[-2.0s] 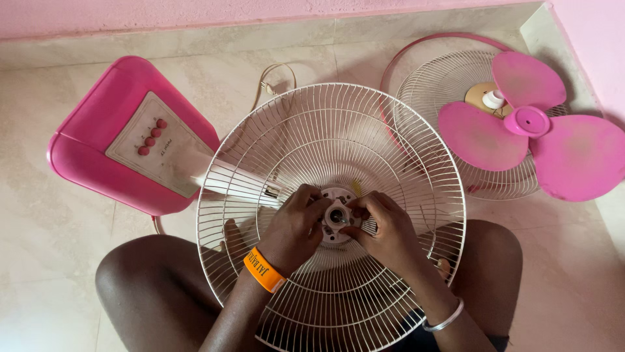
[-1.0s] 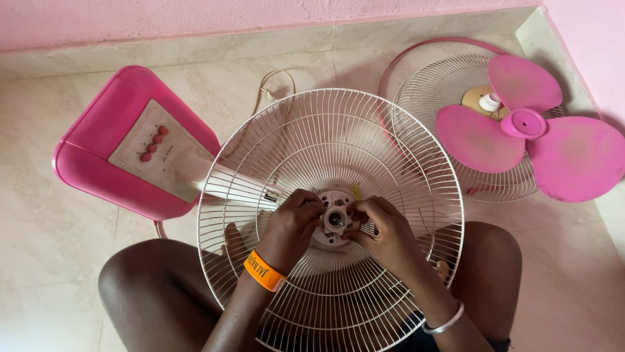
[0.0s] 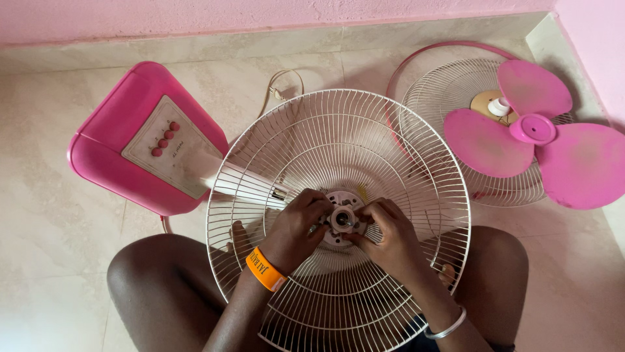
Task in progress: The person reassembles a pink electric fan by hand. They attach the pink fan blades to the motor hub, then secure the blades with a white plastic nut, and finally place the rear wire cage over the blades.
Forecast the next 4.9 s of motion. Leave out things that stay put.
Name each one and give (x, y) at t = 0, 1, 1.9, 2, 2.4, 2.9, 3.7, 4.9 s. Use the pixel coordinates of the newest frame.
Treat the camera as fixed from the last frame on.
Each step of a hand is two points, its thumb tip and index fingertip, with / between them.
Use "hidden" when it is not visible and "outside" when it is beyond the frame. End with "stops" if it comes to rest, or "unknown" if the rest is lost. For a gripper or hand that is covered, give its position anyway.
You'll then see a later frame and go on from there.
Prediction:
right hand: (347, 239)/(358, 220) (344, 238)/(355, 214) (348, 239)/(355, 206) (350, 240)/(352, 206) (350, 236)/(353, 214) (349, 239)/(357, 221) (351, 237)/(357, 208) (353, 234)/(359, 220)

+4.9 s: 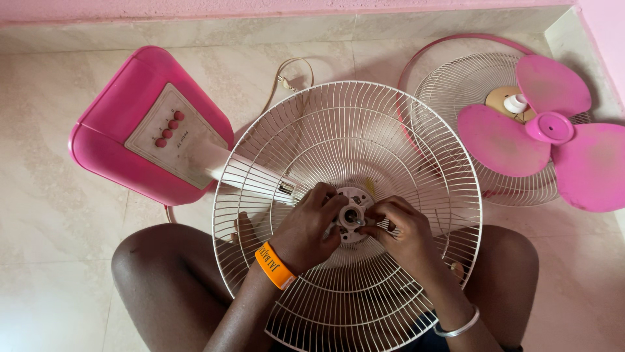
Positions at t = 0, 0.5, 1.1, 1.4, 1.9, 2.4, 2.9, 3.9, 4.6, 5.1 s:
left hand: (335, 230)/(345, 202) (337, 221)/(345, 200) (335, 219)/(341, 203) (330, 221)/(341, 202) (337, 212)/(339, 203) (335, 218)/(340, 204) (336, 225)/(347, 200) (333, 231)/(344, 199) (329, 221)/(352, 203) (329, 227)/(348, 197)
right hand: (360, 231)/(367, 218) (363, 233)/(366, 216) (366, 226)/(368, 216) (369, 224)/(368, 219) (366, 228)/(370, 217) (357, 234)/(360, 201) (355, 232)/(364, 210) (358, 233)/(370, 222) (363, 235)/(365, 206) (354, 235)/(367, 213)

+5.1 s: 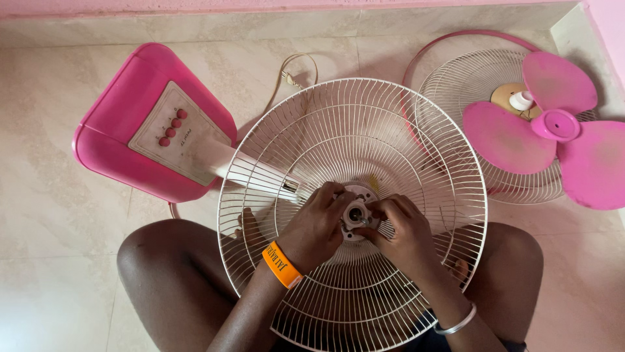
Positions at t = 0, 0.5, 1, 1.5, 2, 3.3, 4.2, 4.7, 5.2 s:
left hand: (332, 224)/(352, 195) (333, 215)/(351, 195) (342, 216)/(345, 200) (348, 230)/(351, 196) (341, 222)/(349, 192) (334, 212)/(346, 192) (337, 215)/(345, 193) (343, 224)/(351, 195) (343, 214)/(349, 196)
right hand: (357, 232)/(370, 211) (367, 223)/(366, 211) (364, 226)/(370, 209) (359, 230)/(368, 208) stops

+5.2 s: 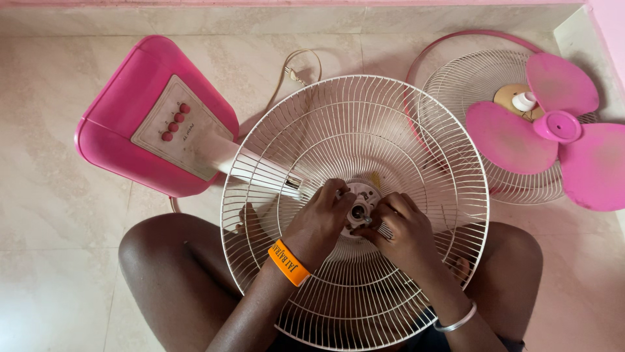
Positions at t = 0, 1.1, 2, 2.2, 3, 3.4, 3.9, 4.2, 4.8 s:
left hand: (345, 214)/(351, 196) (341, 214)/(350, 193) (334, 213)/(345, 200) (340, 214)/(350, 197) (335, 213)/(345, 195) (343, 220)/(351, 197) (332, 220)/(354, 195) (342, 218)/(353, 193) (344, 222)/(350, 191)

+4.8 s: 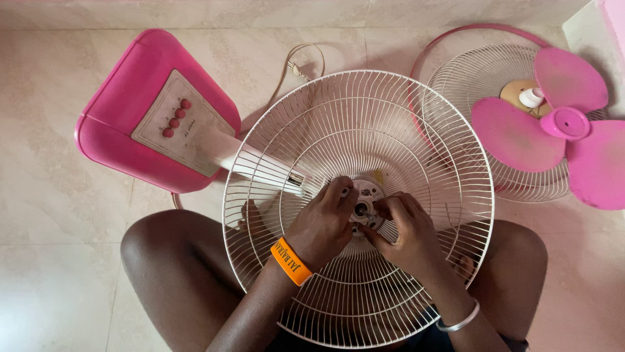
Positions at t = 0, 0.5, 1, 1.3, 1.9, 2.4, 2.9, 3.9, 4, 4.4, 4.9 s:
right hand: (362, 232)/(377, 210) (360, 227)/(371, 198) (357, 226)/(378, 208) (358, 231)/(377, 209) (363, 226)/(377, 212) (356, 228)/(374, 204) (352, 227)/(377, 211) (349, 224)/(376, 208) (355, 229)/(375, 209) (361, 231)/(372, 202) (355, 227)/(378, 211)

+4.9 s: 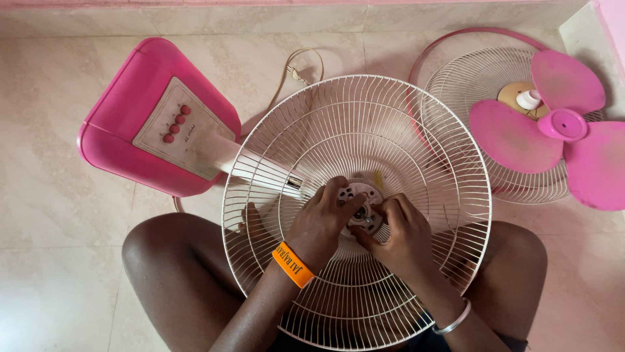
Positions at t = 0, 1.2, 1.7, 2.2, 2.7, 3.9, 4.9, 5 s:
left hand: (335, 217)/(359, 195) (338, 220)/(353, 197) (340, 212)/(351, 194) (334, 210)/(348, 192) (333, 213)/(351, 189) (347, 224)/(344, 209) (339, 220)/(353, 194) (337, 220)/(353, 194)
right hand: (353, 229)/(376, 213) (347, 228)/(373, 211) (357, 234)/(371, 194) (355, 228)/(372, 205) (347, 230)/(374, 210) (363, 226)/(366, 198) (356, 234)/(375, 201) (356, 237)/(374, 202)

